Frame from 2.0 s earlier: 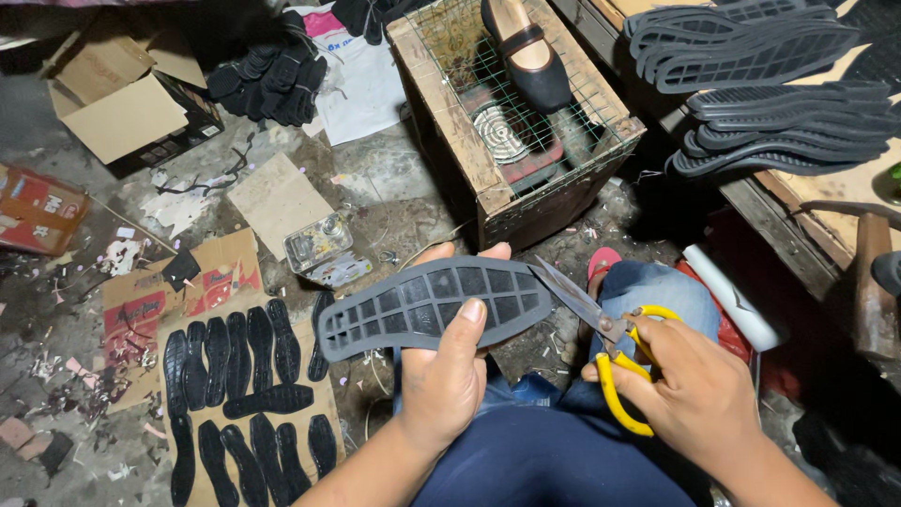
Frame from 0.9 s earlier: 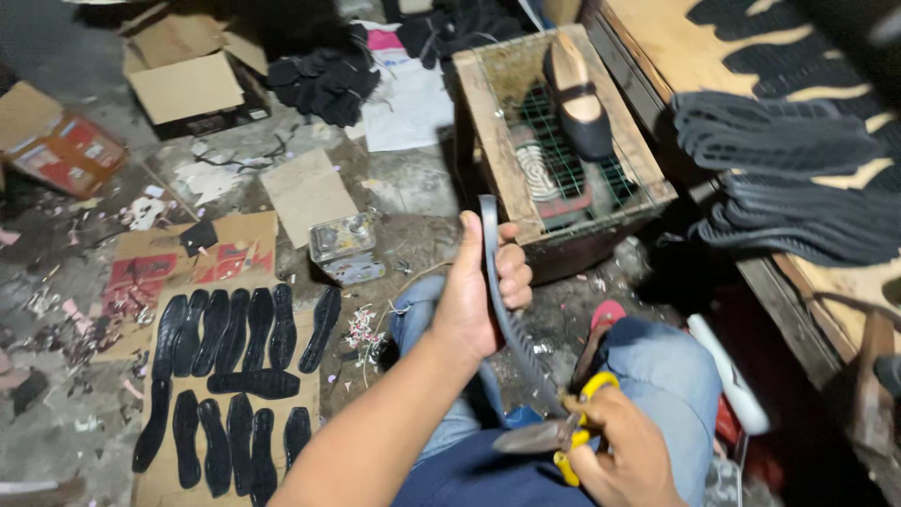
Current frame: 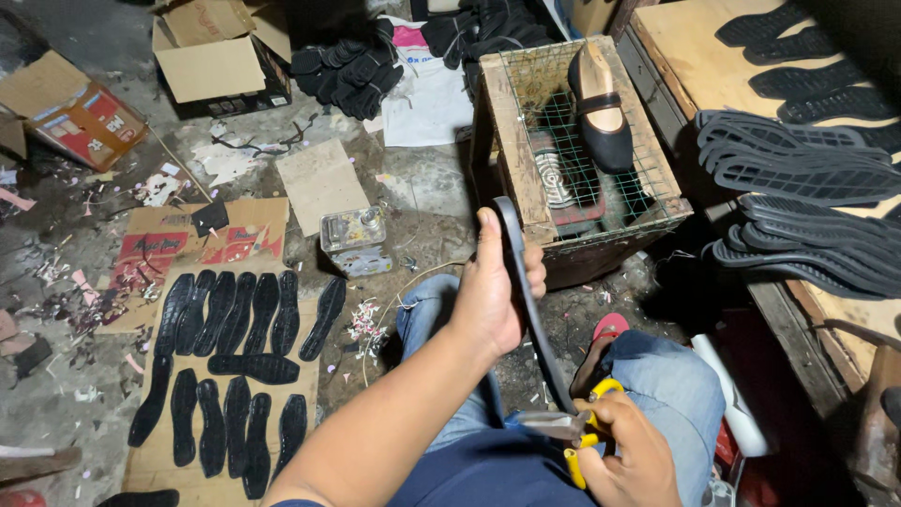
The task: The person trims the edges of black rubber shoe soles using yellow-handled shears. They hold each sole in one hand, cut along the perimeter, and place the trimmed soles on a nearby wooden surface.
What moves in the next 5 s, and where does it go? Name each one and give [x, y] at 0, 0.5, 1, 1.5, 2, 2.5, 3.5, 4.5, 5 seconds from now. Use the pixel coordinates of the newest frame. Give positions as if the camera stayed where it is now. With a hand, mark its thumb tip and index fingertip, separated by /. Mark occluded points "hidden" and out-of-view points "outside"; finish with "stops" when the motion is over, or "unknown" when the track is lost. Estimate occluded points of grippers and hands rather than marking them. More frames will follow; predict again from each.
yellow-handled shears: [577, 427] [623, 390] [622, 375] [628, 387] [673, 390] [651, 333] [647, 356] [653, 355] [509, 342]
black rubber shoe sole: [532, 310] [554, 318] [532, 265] [523, 314] [801, 368] outside outside stops
left hand: [480, 211]/[523, 234] [495, 236]/[535, 199] [564, 340]/[572, 290] [542, 328]/[535, 260] [793, 399]/[796, 291] outside outside [599, 355]/[591, 356] [521, 296]/[531, 303]
right hand: [580, 437]/[587, 403] [588, 412]/[590, 387] [595, 395]/[594, 376] [616, 384]/[632, 374] [637, 360]/[664, 344] [658, 355]/[683, 336] [639, 366]/[669, 352] [641, 361]/[676, 346] [520, 392]/[529, 357]

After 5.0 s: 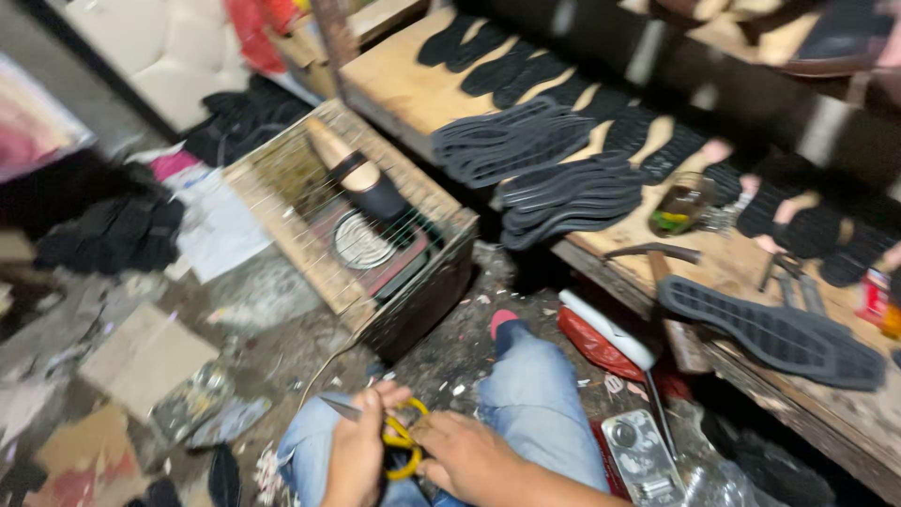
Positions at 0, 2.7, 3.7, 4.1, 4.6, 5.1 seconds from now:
yellow-handled shears: [387, 428] hidden [340, 477] [333, 487] [376, 497] [351, 476]
black rubber shoe sole: hidden [410, 20] [403, 309] [389, 311] [435, 320] [433, 327]
left hand: [373, 378]/[394, 372] [291, 377]/[274, 379] [330, 416]/[344, 400] [331, 442]/[323, 403] [375, 463]/[368, 424] [332, 423]/[326, 400]
right hand: [421, 471]/[410, 431] outside [471, 198]/[460, 203] [470, 216]/[447, 226] [418, 385]/[388, 355] [419, 402]/[388, 384]

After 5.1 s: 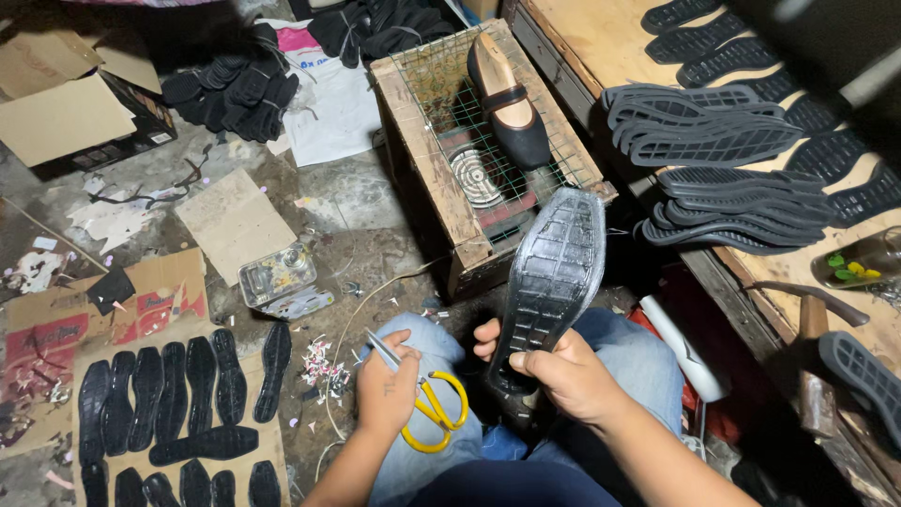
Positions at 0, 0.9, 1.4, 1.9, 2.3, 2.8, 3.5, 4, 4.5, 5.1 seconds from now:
yellow-handled shears: [421, 397] [391, 383] [398, 388] [420, 388] [563, 392] [587, 345] [583, 341] [572, 345] [569, 344] [592, 376]
black rubber shoe sole: [549, 293] [471, 77] [457, 117] [468, 136] stops
black rubber shoe sole: hidden hidden hidden hidden hidden [759, 190] [755, 130] [523, 356] [492, 399] [494, 376]
left hand: [417, 345]/[414, 322] [382, 344]/[375, 329] [384, 343]/[377, 327] [410, 337]/[410, 322] [558, 343]/[527, 302] [724, 195]/[714, 165] [713, 133]/[719, 129] [551, 350]/[565, 293] [461, 351]/[511, 324] [457, 337]/[500, 305]
right hand: [519, 360]/[491, 332] [449, 108]/[460, 67] [441, 148]/[460, 121] [442, 379]/[441, 364] [555, 389]/[560, 356] [575, 353]/[601, 325] [574, 354]/[598, 327] [567, 354]/[584, 331] [561, 351]/[581, 328] [579, 395]/[590, 354]

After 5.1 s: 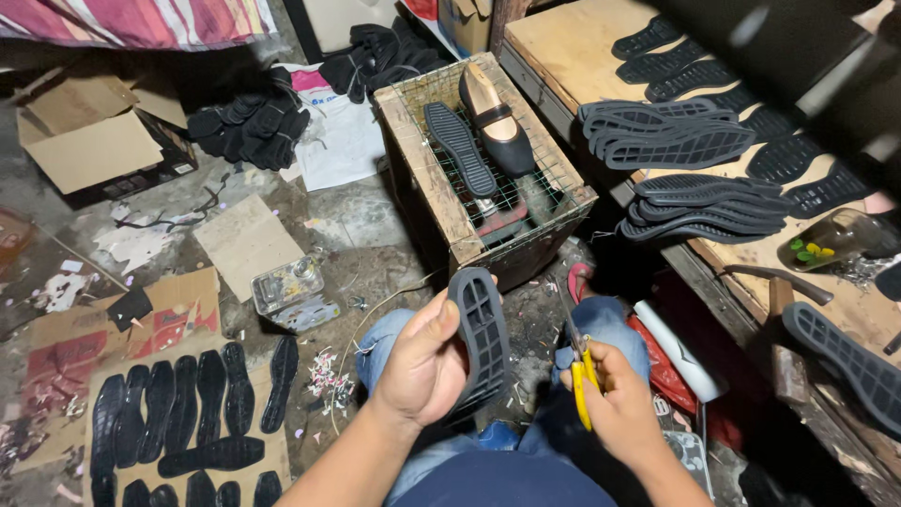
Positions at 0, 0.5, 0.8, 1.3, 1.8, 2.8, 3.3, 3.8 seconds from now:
yellow-handled shears: [579, 359] [558, 365] [563, 365] [574, 364] [588, 343] stops
black rubber shoe sole: [480, 342] [506, 357] [509, 355] [512, 351] [510, 349] [496, 361] [486, 380] [487, 389]
left hand: [445, 304]/[485, 282] [453, 318]/[487, 276] [461, 322]/[494, 278] [456, 318]/[497, 275] [465, 302]/[511, 269] [462, 296]/[512, 277] [474, 303]/[514, 285] [475, 308]/[515, 292]
right hand: [567, 376]/[576, 339] [550, 398]/[571, 356] [562, 396]/[573, 356] [573, 397]/[579, 353] [573, 382]/[600, 332] [583, 389]/[594, 357] [586, 387]/[601, 334] [579, 388]/[600, 344]

